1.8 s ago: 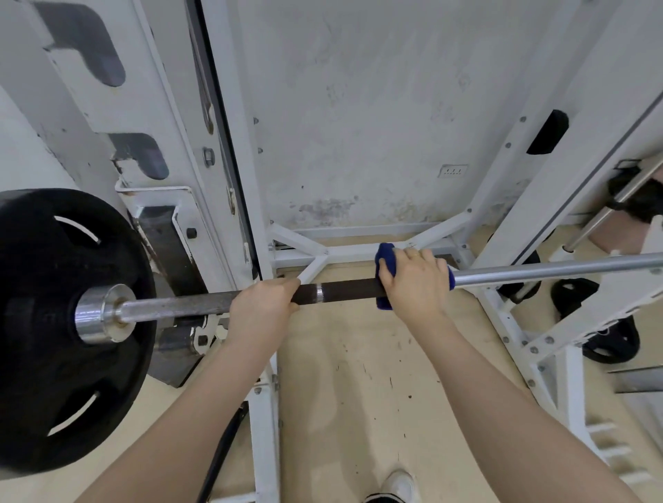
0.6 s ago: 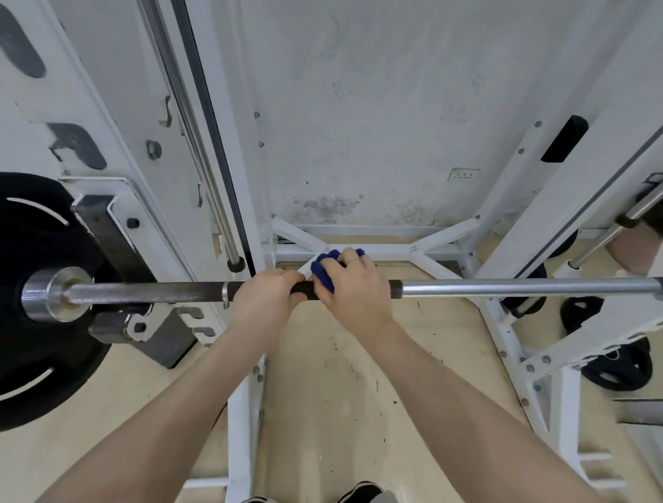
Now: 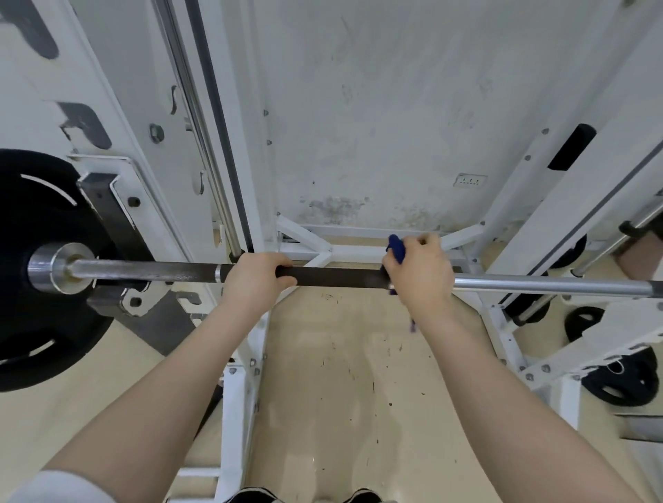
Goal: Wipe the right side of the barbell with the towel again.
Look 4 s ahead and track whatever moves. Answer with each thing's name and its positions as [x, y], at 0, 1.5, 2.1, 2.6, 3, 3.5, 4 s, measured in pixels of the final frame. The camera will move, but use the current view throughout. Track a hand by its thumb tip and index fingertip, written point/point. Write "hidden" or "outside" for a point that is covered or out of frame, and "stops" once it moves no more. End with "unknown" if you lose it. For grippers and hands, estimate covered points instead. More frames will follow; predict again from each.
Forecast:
blue towel: [398, 251] [292, 253] [321, 258] [342, 261] [326, 261] [276, 266] [271, 261]
left hand: [292, 272]/[292, 262] [182, 311]/[194, 289] [249, 278]/[256, 253] [286, 279]/[289, 264] [269, 293]/[282, 268] [239, 277]/[249, 256] [231, 274]/[235, 271]
right hand: [392, 246]/[405, 249] [283, 255]/[296, 258] [297, 270]/[310, 262] [320, 271]/[331, 263] [303, 275]/[322, 269] [251, 286]/[262, 274] [242, 292]/[259, 284]

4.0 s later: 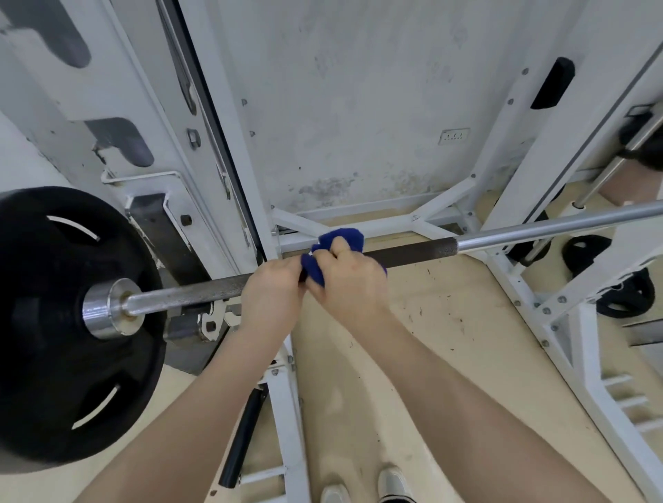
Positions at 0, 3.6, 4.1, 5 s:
blue towel: [334, 253] [341, 279] [291, 294] [311, 283]
left hand: [297, 276]/[298, 272] [302, 275]/[305, 261] [276, 283]/[279, 257] [275, 280]/[278, 261]
right hand: [312, 291]/[327, 279] [364, 276]/[353, 270] [299, 266]/[292, 274] [314, 299]/[330, 277]

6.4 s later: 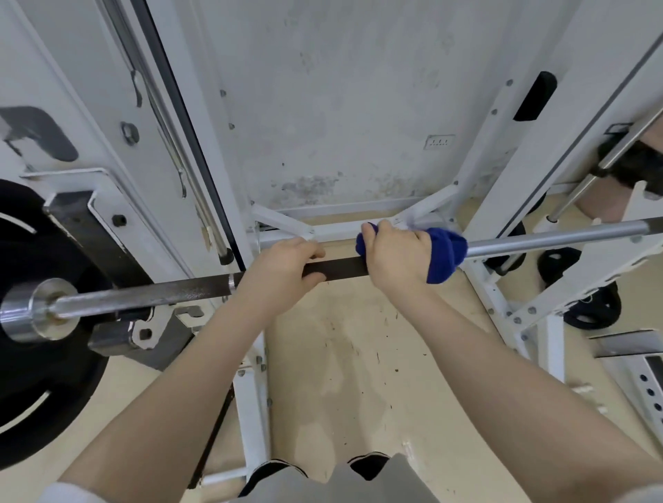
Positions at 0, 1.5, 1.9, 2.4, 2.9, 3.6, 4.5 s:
blue towel: [435, 253] [350, 265] [376, 244] [391, 258] [329, 261] [402, 244] [385, 281]
left hand: [323, 269]/[323, 252] [272, 284]/[264, 266] [271, 280]/[270, 262] [303, 275]/[303, 262] [262, 279]/[260, 258] [258, 283]/[254, 267] [299, 275]/[307, 255]
right hand: [376, 236]/[379, 237] [287, 249]/[305, 264] [333, 231]/[349, 248] [325, 236]/[344, 257] [259, 245]/[285, 261] [384, 229]/[402, 248] [418, 282]/[400, 275]

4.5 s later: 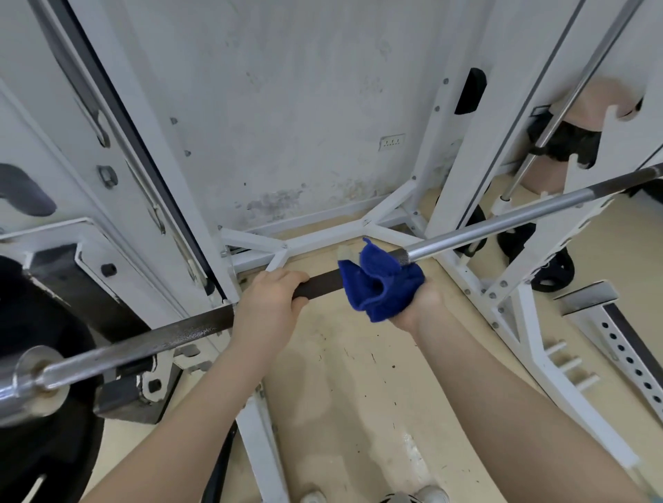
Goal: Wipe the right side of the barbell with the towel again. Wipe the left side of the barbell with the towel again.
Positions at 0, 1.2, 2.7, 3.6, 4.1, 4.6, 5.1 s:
blue towel: [380, 282] [376, 326] [609, 180] [613, 213] [631, 201] [635, 198] [625, 200]
left hand: [302, 292]/[306, 270] [349, 270]/[368, 256] [578, 206]/[565, 200] [618, 194]/[600, 184] [617, 182]/[609, 176] [619, 182]/[610, 172] [617, 185]/[602, 168]
right hand: [412, 277]/[392, 273] [387, 278]/[379, 282] [567, 184]/[570, 194] [600, 182]/[601, 185] [630, 174]/[634, 174] [634, 158]/[629, 163] [623, 159]/[624, 160]

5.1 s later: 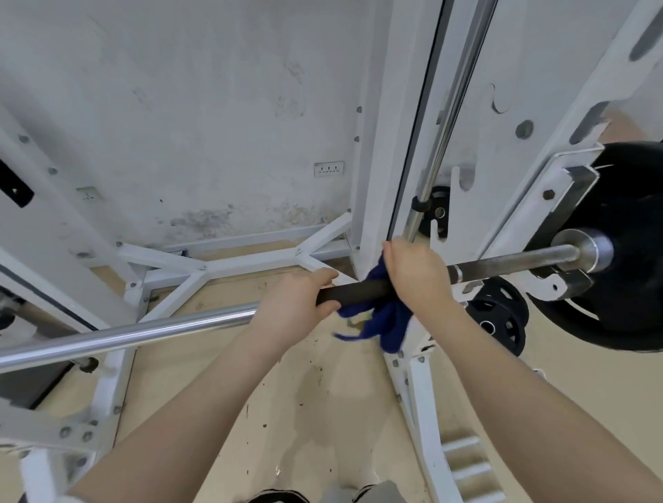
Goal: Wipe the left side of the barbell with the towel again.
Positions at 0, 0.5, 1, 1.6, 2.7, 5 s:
blue towel: [383, 313] [342, 332] [341, 325] [406, 323] [376, 321] [360, 313]
left hand: [338, 298]/[338, 267] [277, 305]/[281, 295] [276, 308]/[264, 288] [310, 292]/[311, 254] [355, 298]/[349, 255] [342, 295]/[351, 279]
right hand: [392, 253]/[394, 255] [350, 290]/[349, 287] [343, 274]/[345, 283] [327, 286]/[333, 299] [392, 256]/[389, 271] [370, 290]/[358, 293]

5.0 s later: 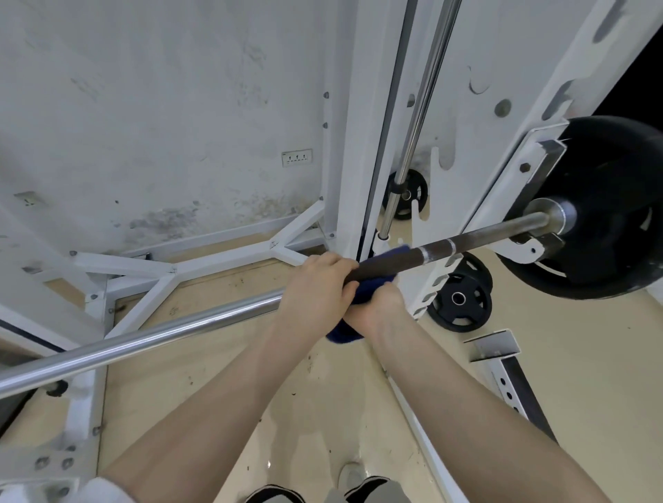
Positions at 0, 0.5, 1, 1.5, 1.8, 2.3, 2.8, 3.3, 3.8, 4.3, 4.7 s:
blue towel: [365, 294] [394, 305] [448, 258] [457, 275] [484, 262] [439, 282] [448, 287] [433, 278] [387, 287] [373, 304] hidden
left hand: [353, 276]/[358, 261] [379, 270]/[374, 259] [395, 258]/[390, 244] [411, 257]/[405, 252] [413, 256]/[404, 252] [411, 256]/[405, 247] [392, 265]/[390, 243] [315, 292]/[304, 266] [295, 297]/[286, 287] [297, 298]/[274, 278] [296, 297]/[274, 268]
right hand: [373, 270]/[360, 274] [427, 258]/[431, 265] [490, 238]/[487, 242] [489, 246]/[481, 251] [450, 210]/[445, 233] [449, 225]/[447, 231] [453, 221]/[450, 223] [376, 235]/[383, 239] [306, 268]/[318, 282] [291, 272]/[303, 291] [305, 267]/[318, 284]

